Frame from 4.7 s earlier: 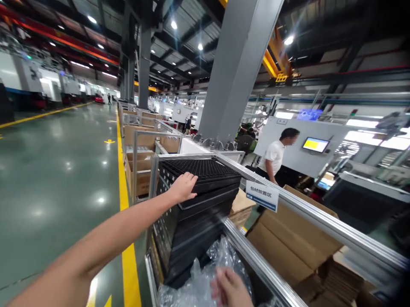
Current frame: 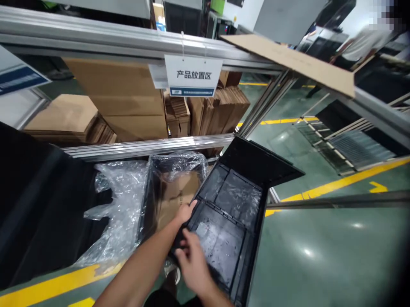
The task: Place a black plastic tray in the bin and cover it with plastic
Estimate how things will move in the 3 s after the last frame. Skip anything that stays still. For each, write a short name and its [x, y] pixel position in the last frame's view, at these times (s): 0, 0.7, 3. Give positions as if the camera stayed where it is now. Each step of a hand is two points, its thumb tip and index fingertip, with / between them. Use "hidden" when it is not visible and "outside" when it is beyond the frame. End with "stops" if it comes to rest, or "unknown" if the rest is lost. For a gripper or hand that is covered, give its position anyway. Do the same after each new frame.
black plastic bin with hinged lid: [229, 217] [191, 205] [176, 214]
left hand: [197, 200]/[193, 206] [145, 220]/[145, 225] [133, 287]/outside
right hand: [188, 245]/[187, 231] [221, 200]/[221, 205] [211, 210]/[215, 211]

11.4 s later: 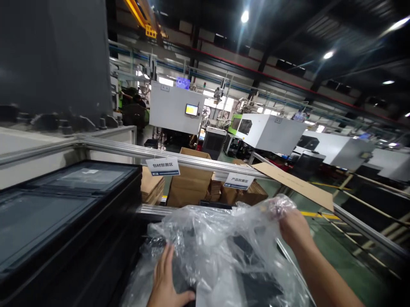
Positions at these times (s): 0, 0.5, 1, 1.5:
clear plastic bag: hidden hidden [278, 294] [286, 288]

